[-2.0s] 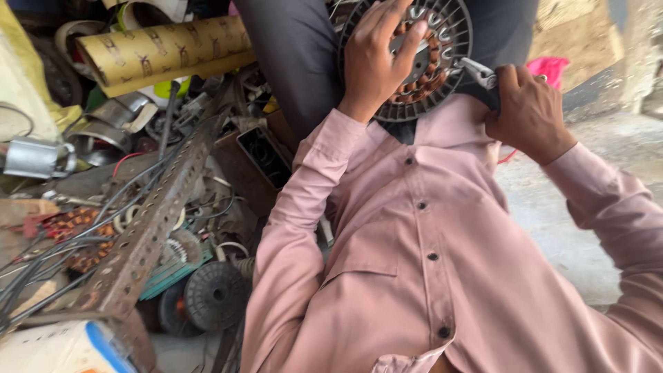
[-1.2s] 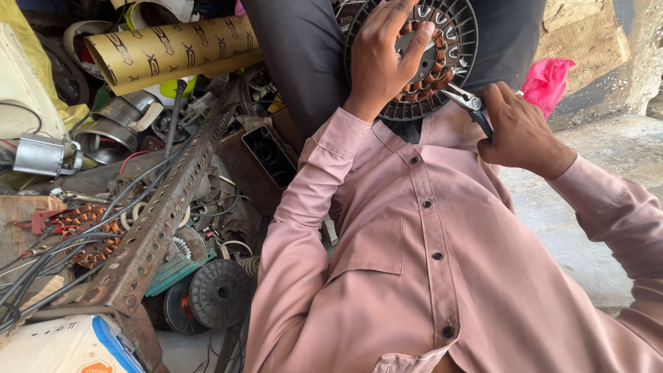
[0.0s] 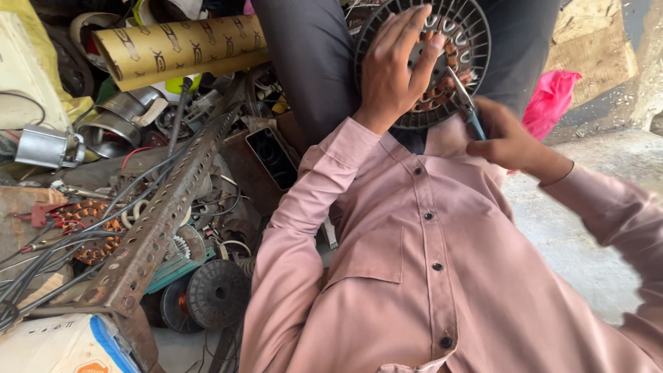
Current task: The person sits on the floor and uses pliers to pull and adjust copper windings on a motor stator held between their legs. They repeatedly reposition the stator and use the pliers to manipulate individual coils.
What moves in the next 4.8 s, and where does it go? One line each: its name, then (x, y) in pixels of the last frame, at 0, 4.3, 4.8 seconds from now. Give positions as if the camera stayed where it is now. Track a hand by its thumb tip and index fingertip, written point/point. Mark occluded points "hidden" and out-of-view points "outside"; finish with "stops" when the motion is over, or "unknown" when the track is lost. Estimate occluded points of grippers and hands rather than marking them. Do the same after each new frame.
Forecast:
blue-handled pliers: (468, 107) (452, 114) (454, 110)
right hand: (472, 145)/(468, 116) (443, 161)/(443, 137) (445, 157)/(448, 135)

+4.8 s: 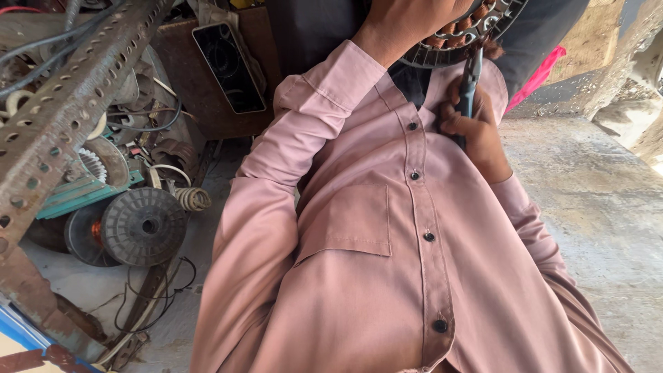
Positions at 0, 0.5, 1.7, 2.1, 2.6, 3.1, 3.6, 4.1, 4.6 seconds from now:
blue-handled pliers: (471, 77) (486, 90) (470, 95) (458, 97) (483, 93) (488, 118) (551, 107) (526, 107) (523, 98)
motor stator with copper windings: hidden (464, 22) (457, 8) (463, 7) outside (464, 1) (456, 2) outside outside
black ribbed plastic spool: hidden (460, 7) outside outside outside outside outside (452, 0) outside
tuft of copper wire: (487, 49) (497, 47) (479, 56) (463, 62) (491, 66) (495, 90) (566, 76) hidden hidden
right hand: (446, 129)/(456, 104) (473, 127)/(475, 99) (450, 143)/(451, 112) (452, 136)/(449, 112) (465, 142)/(474, 118) (473, 163)/(478, 137) (523, 152)/(537, 131) (513, 128)/(518, 117) (513, 121)/(513, 105)

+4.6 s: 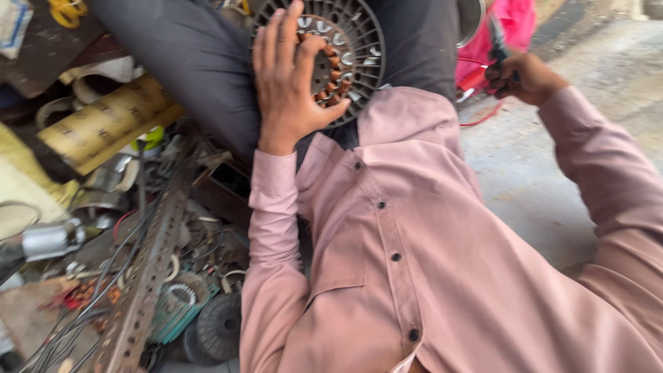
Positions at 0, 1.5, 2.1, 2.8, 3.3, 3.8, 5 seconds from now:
motor stator with copper windings: (314, 64) (328, 72) (328, 85) (330, 76) (337, 65) (345, 73) (359, 82)
black ribbed plastic spool: (319, 60) (329, 64) (332, 82) (334, 56) (337, 43) (344, 59) (355, 67)
left hand: (347, 94)/(322, 47) (353, 99)/(333, 55) (352, 110)/(328, 64) (356, 100)/(338, 50) (358, 92)/(337, 26) (369, 103)/(351, 49) (378, 107)/(364, 58)
right hand: (502, 72)/(494, 58) (383, 59)/(388, 63) (406, 87)/(389, 75) (483, 20)/(482, 22) unknown

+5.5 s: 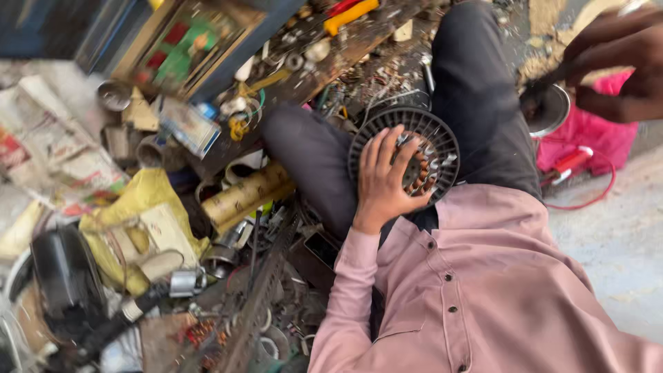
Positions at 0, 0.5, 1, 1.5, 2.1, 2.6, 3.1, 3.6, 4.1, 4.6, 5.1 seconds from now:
blue-handled pliers: hidden (449, 147) (454, 132) (473, 150) (459, 183) (451, 186) (438, 190) (440, 179) (433, 179) (421, 183) (445, 171)
motor stator with copper windings: (408, 166) (399, 169) (394, 160) (390, 168) (388, 158) (389, 155) (391, 154) (392, 151) (389, 152) (384, 157) (386, 158)
black ribbed plastic spool: (404, 159) (393, 166) (388, 158) (387, 164) (383, 155) (385, 153) (386, 153) (388, 149) (387, 148) (382, 156) (384, 156)
left hand: (429, 191)/(418, 141) (420, 191)/(400, 140) (417, 183)/(398, 133) (417, 165)/(384, 116) (400, 137)/(381, 122) (401, 134)/(381, 117) (403, 133)/(383, 119) (404, 129)/(386, 119) (405, 129)/(384, 125) (398, 135)/(377, 123) (400, 135)/(380, 124)
right hand: (573, 96)/(559, 83) (432, 109)/(412, 91) (469, 149)/(463, 121) (499, 172)/(496, 144) (503, 217)/(466, 192) (473, 201)/(455, 181) (464, 197)/(447, 176) (465, 187)/(465, 182) (453, 185)/(442, 171) (440, 192)/(425, 170) (474, 184)/(455, 161)

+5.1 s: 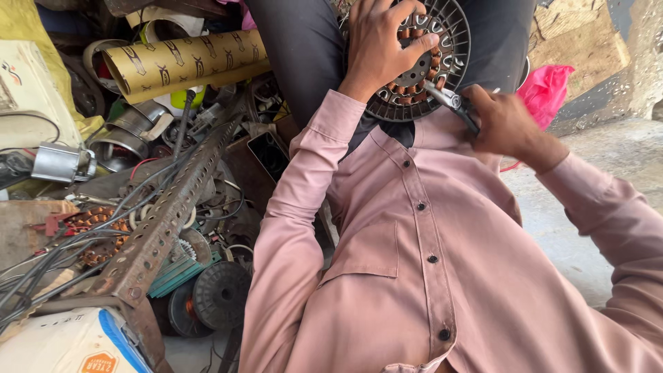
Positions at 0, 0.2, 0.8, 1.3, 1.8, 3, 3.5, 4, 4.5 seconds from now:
blue-handled pliers: (455, 102) (457, 100) (481, 91) (550, 98) (554, 97) (469, 116) (456, 116) (462, 105) (539, 96)
small copper coil piece: (436, 85) (434, 90) (461, 73) hidden hidden hidden hidden hidden hidden
small copper coil piece: hidden hidden hidden hidden hidden hidden (439, 88) (451, 80) (524, 75)
left hand: (437, 36)/(419, 14) (438, 38)/(420, 15) (439, 37)/(420, 14) (434, 39)/(417, 19) (433, 37)/(412, 17) (437, 32)/(410, 35) (439, 35)/(413, 16) stops
right hand: (471, 127)/(466, 96) (465, 114)/(471, 93) (493, 141)/(478, 123) (553, 121)/(547, 112) (559, 114)/(545, 106) (489, 157)/(472, 134) (456, 147)/(471, 120) (465, 147)/(467, 126) (542, 141)/(540, 124)

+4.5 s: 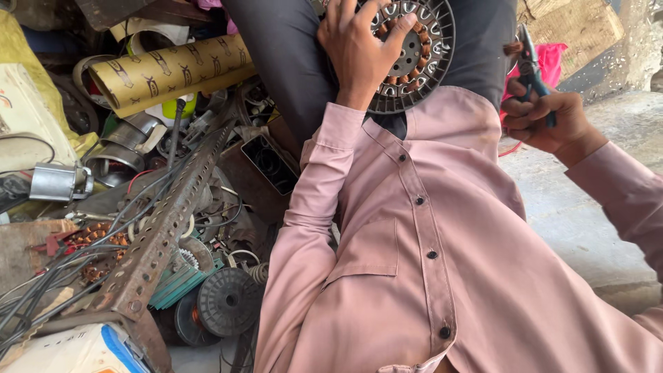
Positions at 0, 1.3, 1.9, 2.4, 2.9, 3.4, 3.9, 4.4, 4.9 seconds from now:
blue-handled pliers: (530, 68) (450, 119) (438, 103) (419, 99) (482, 59) (538, 65) (527, 83) outside hidden
motor stator with copper windings: (400, 52) hidden (408, 51) (399, 62) (401, 56) (394, 49) (392, 51) (407, 66) (413, 14)
black ribbed plastic spool: (392, 50) hidden (406, 51) (399, 59) (396, 54) (387, 50) (392, 44) (406, 12) (406, 12)
right hand: (537, 115)/(533, 97) (476, 155)/(446, 140) (443, 134)/(449, 107) (427, 140)/(436, 111) (482, 108)/(469, 85) (539, 83)/(534, 80) (534, 83)/(517, 91) outside unknown

